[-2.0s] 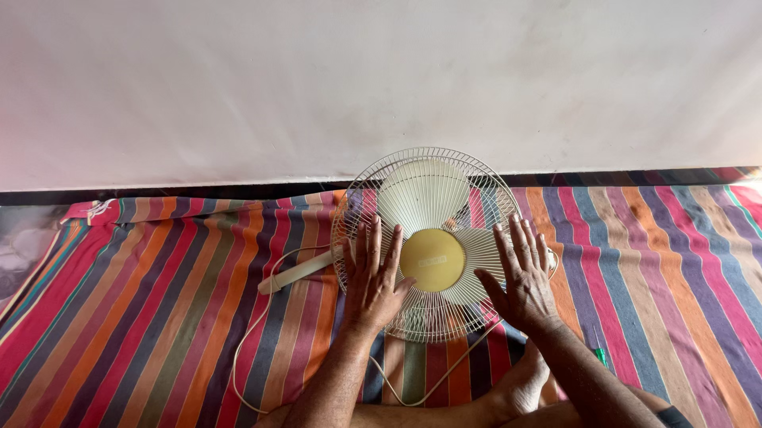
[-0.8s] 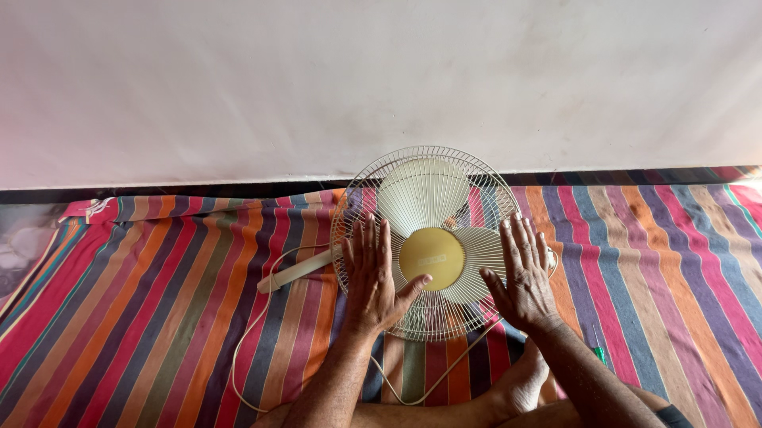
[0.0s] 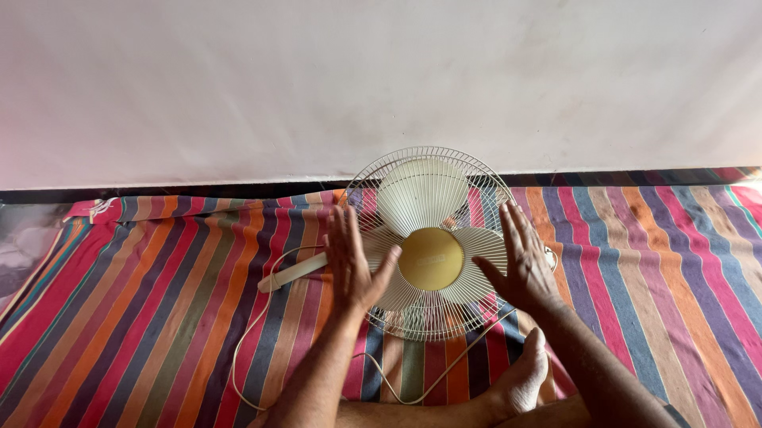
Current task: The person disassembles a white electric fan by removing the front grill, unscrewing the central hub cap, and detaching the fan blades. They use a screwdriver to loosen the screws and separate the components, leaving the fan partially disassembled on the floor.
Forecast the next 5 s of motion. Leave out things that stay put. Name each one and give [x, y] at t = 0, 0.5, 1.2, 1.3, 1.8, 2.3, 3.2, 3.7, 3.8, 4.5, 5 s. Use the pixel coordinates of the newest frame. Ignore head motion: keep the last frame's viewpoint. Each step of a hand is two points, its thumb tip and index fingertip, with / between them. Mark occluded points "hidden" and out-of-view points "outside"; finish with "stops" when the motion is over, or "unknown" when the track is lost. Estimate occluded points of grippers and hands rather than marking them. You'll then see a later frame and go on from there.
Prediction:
white wire front grill with yellow badge: [430, 251] [423, 253] [425, 253] [425, 253] [426, 253] [428, 250] [421, 251] [416, 245] [414, 243] [419, 243] [431, 245]
left hand: [395, 248]/[345, 208] [367, 260]/[322, 238] [367, 260]/[324, 251] [369, 259]/[324, 251] [371, 259]/[331, 243] [371, 255]/[324, 246] [372, 260]/[322, 246] [367, 264]/[327, 254] [365, 264]/[327, 248] [378, 267]/[324, 257] [477, 306]/[477, 303]
right hand: [473, 259]/[506, 205] [482, 264]/[514, 218] [487, 262]/[518, 235] [487, 262]/[519, 235] [490, 260]/[523, 235] [494, 258]/[526, 233] [510, 255]/[519, 254] [505, 260]/[495, 262] [503, 261]/[494, 262] [496, 291]/[497, 282] [505, 293]/[505, 285]

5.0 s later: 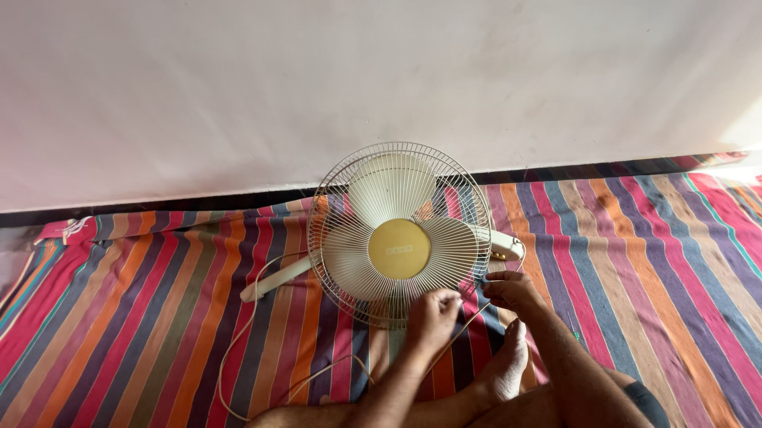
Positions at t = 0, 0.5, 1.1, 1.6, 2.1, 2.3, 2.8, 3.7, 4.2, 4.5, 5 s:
small blue string: [472, 287] [481, 283] [481, 281] [509, 310] [509, 310] [509, 310] [499, 279] [491, 277] [497, 281] [500, 283] [505, 285]
left hand: [458, 299]/[459, 297] [483, 286]/[493, 284] [502, 313]/[501, 314] [512, 358]/[493, 365] [520, 366]/[520, 374] [490, 303]/[499, 306] [489, 295]/[490, 287] [483, 296]/[489, 293] stops
right hand: [487, 286]/[487, 278] [488, 284]/[489, 277] [484, 285]/[484, 277] [568, 255]/[561, 241] [508, 275]/[510, 269] [510, 289]/[510, 282] [483, 289]/[486, 283] [484, 287]/[484, 286] [489, 288]/[491, 289] [492, 289]/[492, 295] [499, 287]/[501, 296]

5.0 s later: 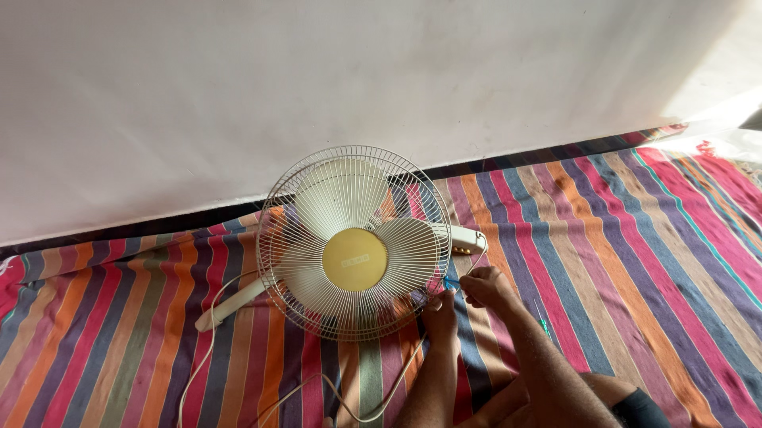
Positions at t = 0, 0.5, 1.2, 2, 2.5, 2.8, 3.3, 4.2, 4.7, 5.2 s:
left hand: [450, 290]/[454, 292] [456, 293]/[461, 291] [453, 298]/[458, 296] [455, 316]/[443, 298] stops
right hand: [462, 282]/[466, 291] [451, 280]/[452, 276] [450, 279]/[448, 284] [448, 281]/[447, 285] [449, 280]/[449, 284] [453, 278]/[451, 280] [446, 282]/[447, 283] [449, 280]/[447, 280] [454, 278]/[445, 278] [470, 272]/[463, 275]

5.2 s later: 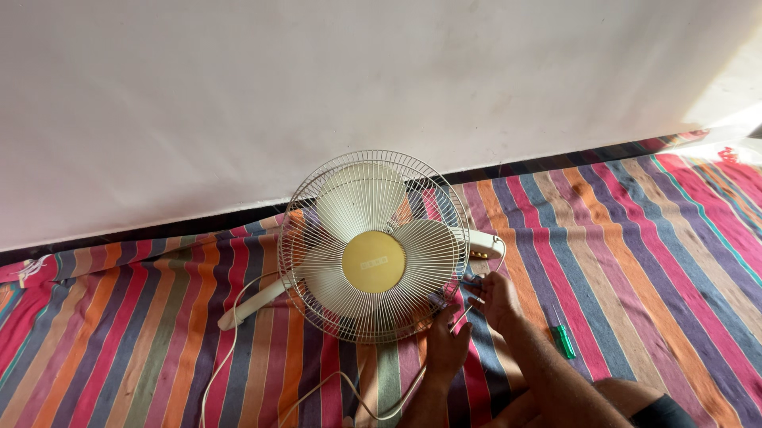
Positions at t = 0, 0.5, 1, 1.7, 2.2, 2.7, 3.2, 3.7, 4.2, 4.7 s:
small blue string: [472, 282] [478, 278] [469, 287] [461, 286] [474, 279] [495, 233] [473, 337] [455, 354] stops
left hand: [470, 325]/[459, 303] [471, 323]/[459, 302] [471, 324]/[457, 298] [470, 324]/[457, 297] [472, 325]/[457, 296] [470, 323]/[456, 297] [434, 311]/[425, 290] [343, 288]/[337, 270] [318, 278]/[265, 284] [323, 279]/[287, 271]
right hand: [487, 275]/[480, 278] [487, 272]/[479, 275] [474, 280]/[471, 284] [463, 278]/[457, 273] [474, 274]/[471, 280] [512, 239]/[503, 242] [476, 312]/[479, 315] [455, 281]/[466, 263] [440, 280]/[458, 257] [443, 271]/[457, 255]

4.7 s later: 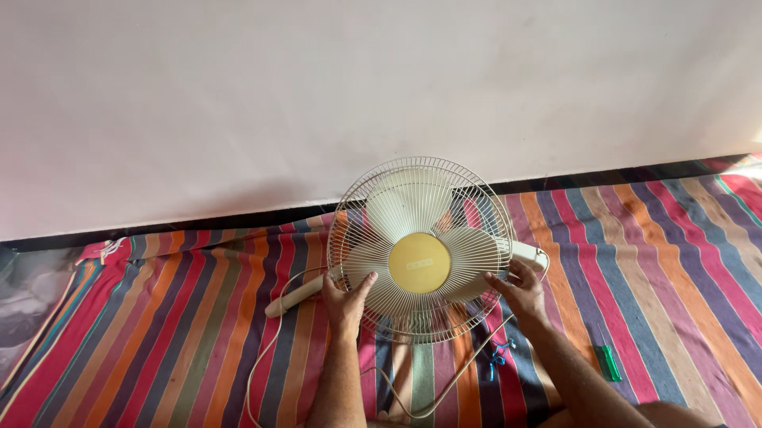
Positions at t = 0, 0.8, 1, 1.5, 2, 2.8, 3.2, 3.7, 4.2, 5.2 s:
white wire front grill with yellow badge: [419, 257] [420, 261] [421, 260] [420, 248] [428, 239] [449, 241] [469, 265] [480, 321] [512, 278] [503, 285]
left hand: [374, 273]/[339, 264] [365, 274]/[338, 270] [366, 273]/[332, 273] [351, 259]/[324, 266] [351, 252]/[331, 234] [319, 251]/[343, 250] [319, 262]/[334, 253] [325, 260]/[332, 276] [400, 259]/[398, 241] [403, 268]/[402, 270]
right hand: [489, 276]/[502, 261] [492, 278]/[500, 261] [493, 276]/[500, 259] [504, 262]/[517, 243] [538, 241]/[535, 225] [608, 224]/[582, 226] [627, 237]/[607, 232] [581, 253]/[557, 247] [622, 249]/[605, 233] [603, 259]/[589, 243]

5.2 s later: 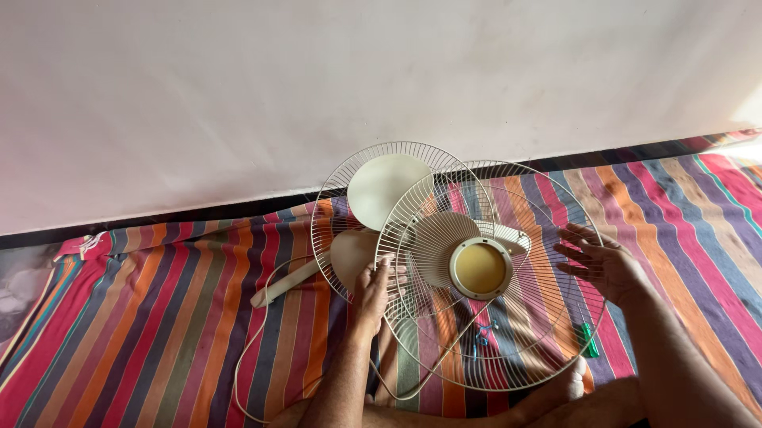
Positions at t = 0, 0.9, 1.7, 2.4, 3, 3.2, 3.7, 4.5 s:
white wire front grill with yellow badge: [486, 271] [432, 210] [436, 203] [429, 198] [439, 200] [443, 202] [440, 199] [417, 192]
left hand: [384, 259]/[384, 260] [317, 244]/[330, 234] [316, 241]/[331, 233] [317, 247]/[330, 236] [327, 253]/[342, 240] [332, 255]/[342, 243] [332, 255]/[342, 242] [313, 254]/[324, 244]
right hand: [581, 241]/[568, 227] [528, 244]/[517, 234] [526, 242]/[515, 234] [528, 236]/[539, 222] [446, 270]/[455, 227] [444, 274]/[450, 229] [449, 271]/[449, 232] [562, 245]/[570, 244]

